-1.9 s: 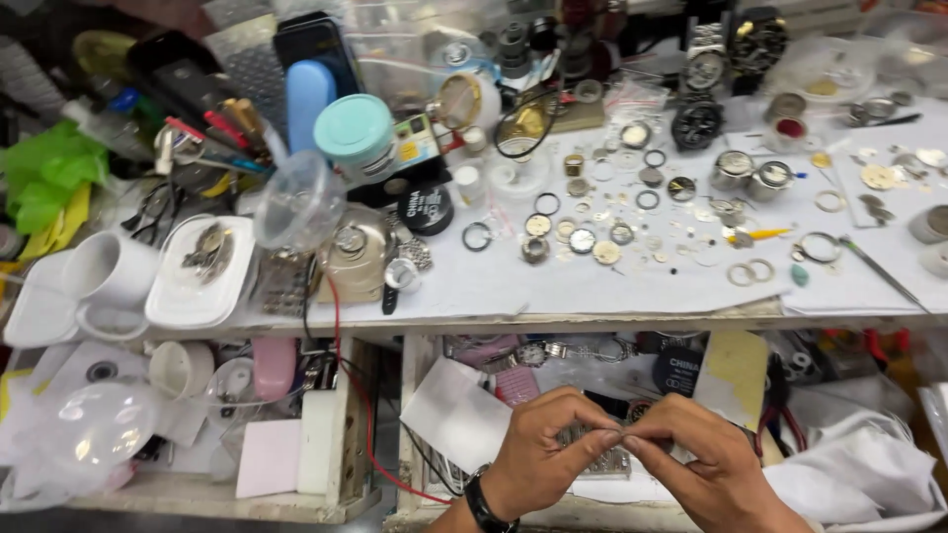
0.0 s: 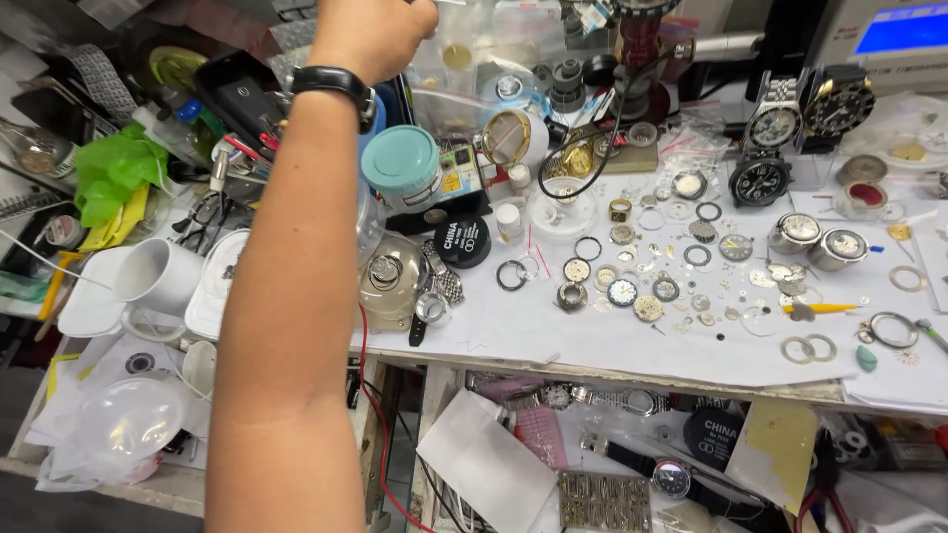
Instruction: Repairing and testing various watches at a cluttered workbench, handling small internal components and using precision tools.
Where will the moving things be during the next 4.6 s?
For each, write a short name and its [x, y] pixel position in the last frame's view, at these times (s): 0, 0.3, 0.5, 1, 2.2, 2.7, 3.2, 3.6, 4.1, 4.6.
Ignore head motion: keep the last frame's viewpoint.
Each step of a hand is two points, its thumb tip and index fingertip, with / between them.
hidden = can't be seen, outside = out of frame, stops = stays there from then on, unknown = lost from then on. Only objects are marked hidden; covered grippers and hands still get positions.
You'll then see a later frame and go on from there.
small clear zip bag with a gold dial: [456, 44] [491, 122] [574, 135] [670, 117] [620, 208] stops
left hand: [393, 30]/[407, 22] [472, 87]/[503, 83] [562, 89]/[594, 116] [652, 126]/[713, 81] outside outside outside outside [585, 343]/[552, 307] [572, 307]/[568, 271]

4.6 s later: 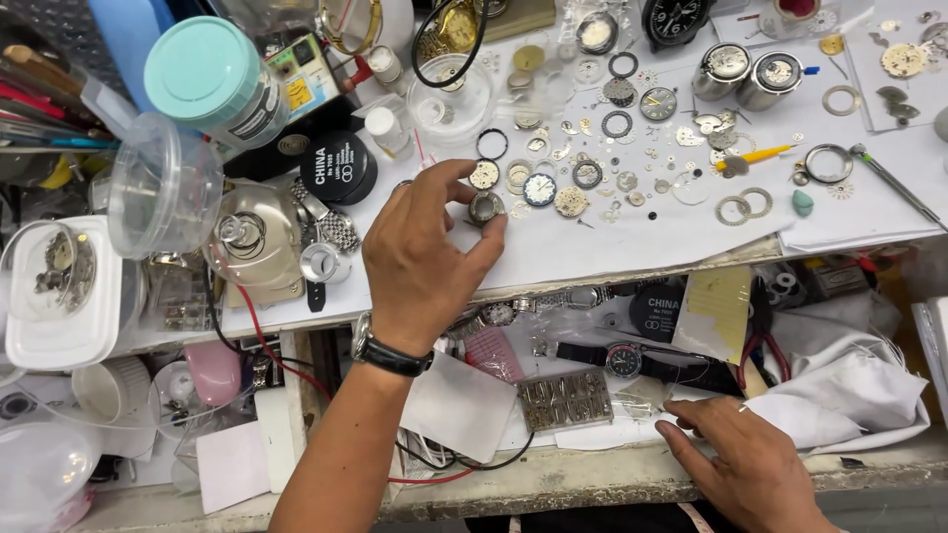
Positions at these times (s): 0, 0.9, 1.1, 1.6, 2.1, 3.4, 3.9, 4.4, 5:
steel tweezers: hidden hidden hidden hidden hidden hidden [733, 344] [608, 381] outside
round metal movement holder ring: [484, 209] [425, 244] [466, 252] [485, 257] stops
dark watch bezel ring: [409, 198] [409, 198] [409, 198] [409, 198] [409, 198] [409, 198] [408, 211] [533, 376] hidden
left hand: [490, 213]/[473, 170] [428, 251]/[416, 203] [473, 261]/[455, 211] [508, 255]/[462, 193] [506, 265]/[469, 241] [400, 225]/[373, 183] [397, 217]/[395, 172] [553, 379]/[540, 343] [505, 345]/[494, 334]
right hand: [667, 432]/[671, 407] [666, 428]/[672, 408] [664, 428]/[671, 408] outside [672, 374]/[661, 356] [640, 370]/[637, 356] [717, 347]/[683, 349] [575, 390]/[570, 383] outside

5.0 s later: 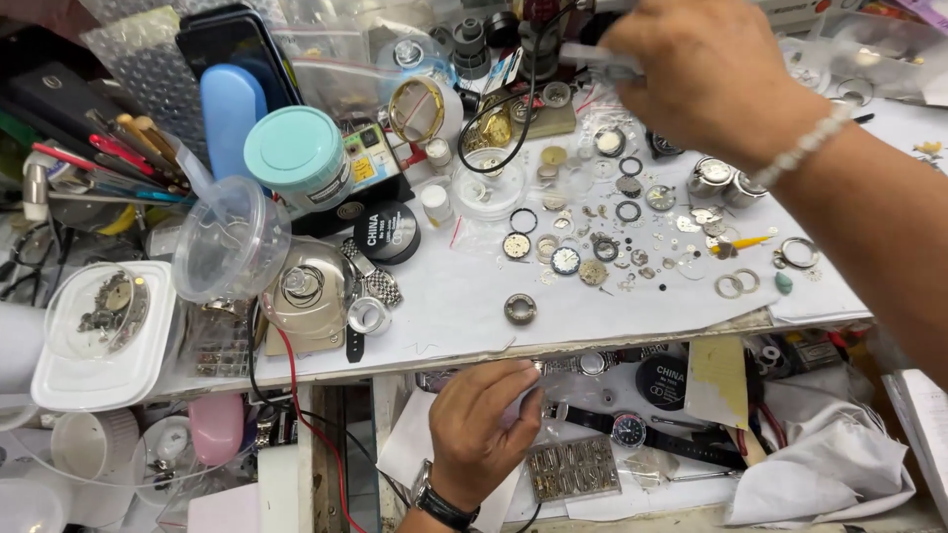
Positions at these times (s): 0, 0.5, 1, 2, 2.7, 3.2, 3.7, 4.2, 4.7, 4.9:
steel tweezers: [600, 58] [586, 53] [574, 49] [775, 295] [744, 400] [730, 415] [643, 407] [617, 409] [612, 409] [609, 410]
small clear zip bag with a gold dial: [552, 167] [554, 130] [548, 112] stops
left hand: [539, 387]/[532, 375] [516, 385]/[509, 373] [516, 381]/[501, 368] [522, 384]/[508, 373] [485, 152]/[493, 143] [480, 128]/[473, 130] [486, 135]/[472, 141] [484, 134]/[480, 128] [487, 131]/[480, 131] [494, 102]/[489, 111]
right hand: [619, 78]/[627, 75] [587, 144]/[590, 160] [592, 71]/[595, 67] [799, 298]/[751, 274] [738, 398]/[719, 375] [711, 405]/[675, 398] [639, 412]/[619, 389] [622, 413]/[608, 395] stops

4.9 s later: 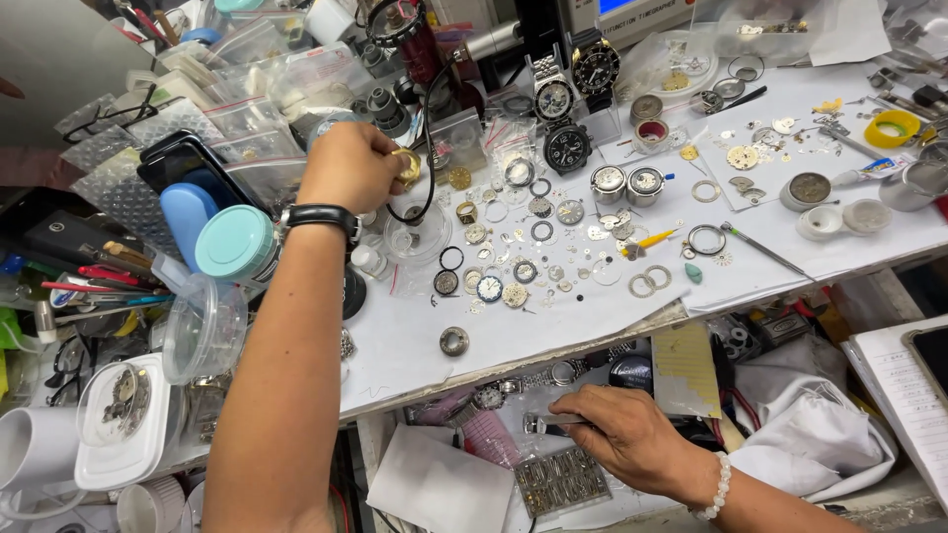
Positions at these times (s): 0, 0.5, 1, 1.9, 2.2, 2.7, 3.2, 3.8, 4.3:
gold wristwatch: [404, 167] [364, 142] [491, 116] [458, 131] [491, 136] [535, 145] [517, 149] [566, 139] [567, 136]
steel tweezers: [563, 419] [610, 409] [704, 355] [589, 183] [616, 174] [631, 108] [615, 165] [619, 165] [610, 176]
left hand: [402, 157]/[402, 165] [356, 143]/[350, 134] [489, 132]/[490, 94] [457, 142]/[456, 112] [491, 150]/[489, 114] [532, 159]/[535, 126] [514, 162]/[515, 130] [562, 152]/[566, 121] [562, 150]/[568, 120]
right hand: [570, 423]/[556, 409] [584, 411]/[573, 391] [673, 351]/[666, 326] [568, 194]/[558, 176] [592, 182]/[591, 168] [600, 125]/[607, 134] [609, 235]/[592, 153] [630, 205]/[609, 163] [639, 211]/[634, 178]

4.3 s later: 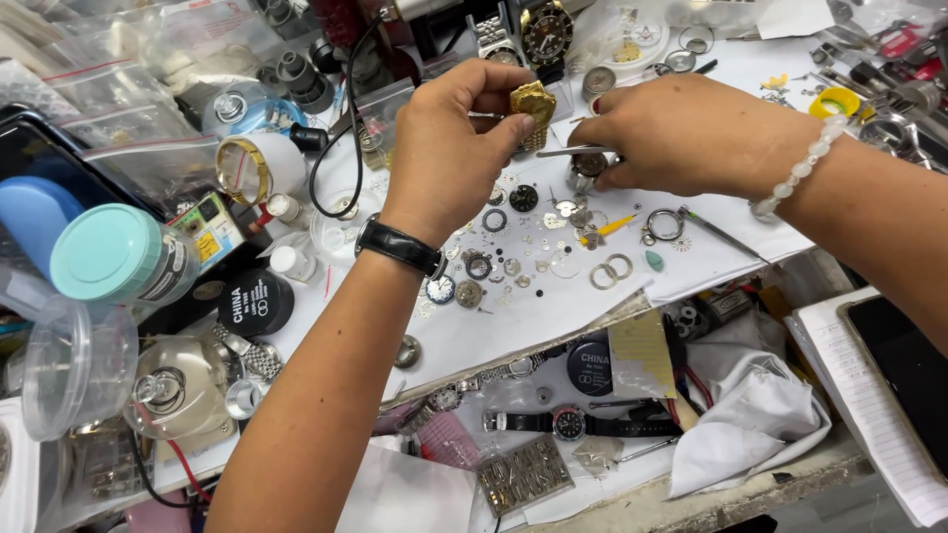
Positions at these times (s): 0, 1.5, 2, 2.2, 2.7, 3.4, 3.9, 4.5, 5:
gold wristwatch: [532, 105] [562, 135] [565, 167] [564, 172] [565, 178] [568, 153] [567, 155] [564, 142] [564, 142]
steel tweezers: [573, 151] [822, 106] [820, 165] [819, 169] [808, 181] [805, 206] [812, 219] [806, 412] [609, 484]
metal cylinder holder with watch movement: [587, 169] [609, 160] stops
left hand: [526, 121]/[533, 86] [559, 149]/[562, 117] [561, 176]/[563, 147] [553, 170]/[556, 152] [550, 183]/[583, 123] [546, 150]/[551, 143] [545, 163]/[553, 143] [482, 308]/[467, 275] [423, 362]/[355, 331]
right hand: [605, 189]/[598, 153] [741, 83]/[705, 115] [737, 156]/[705, 155] [737, 170]/[709, 158] [736, 173]/[700, 176] [735, 206]/[708, 193] [747, 208]/[715, 208] [811, 438]/[730, 357] [569, 473]/[559, 455]

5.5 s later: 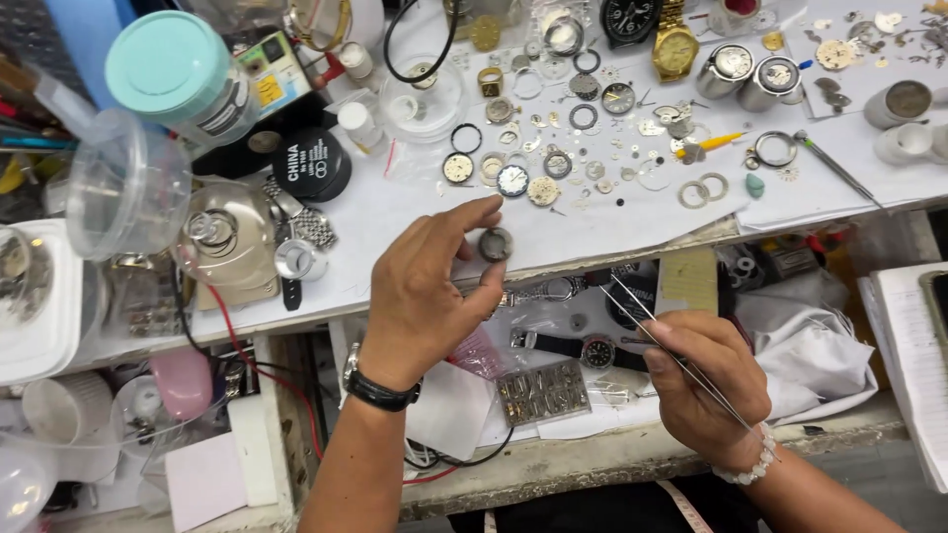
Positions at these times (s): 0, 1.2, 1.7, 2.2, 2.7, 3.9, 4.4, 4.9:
steel tweezers: [678, 355] [709, 258] [807, 207] [851, 230] [835, 315] hidden [790, 371] [555, 322]
round metal movement holder ring: [495, 244] [477, 237] [479, 240] [481, 241] stops
left hand: [492, 259]/[495, 204] [492, 241]/[466, 206] [498, 245]/[467, 210] [507, 248]/[470, 210] [509, 250]/[471, 211] [688, 401]/[703, 398] unknown
right hand: [653, 347]/[663, 330] [654, 228]/[655, 214] [737, 160]/[745, 146] [819, 195]/[819, 171] [770, 276]/[790, 242] unknown

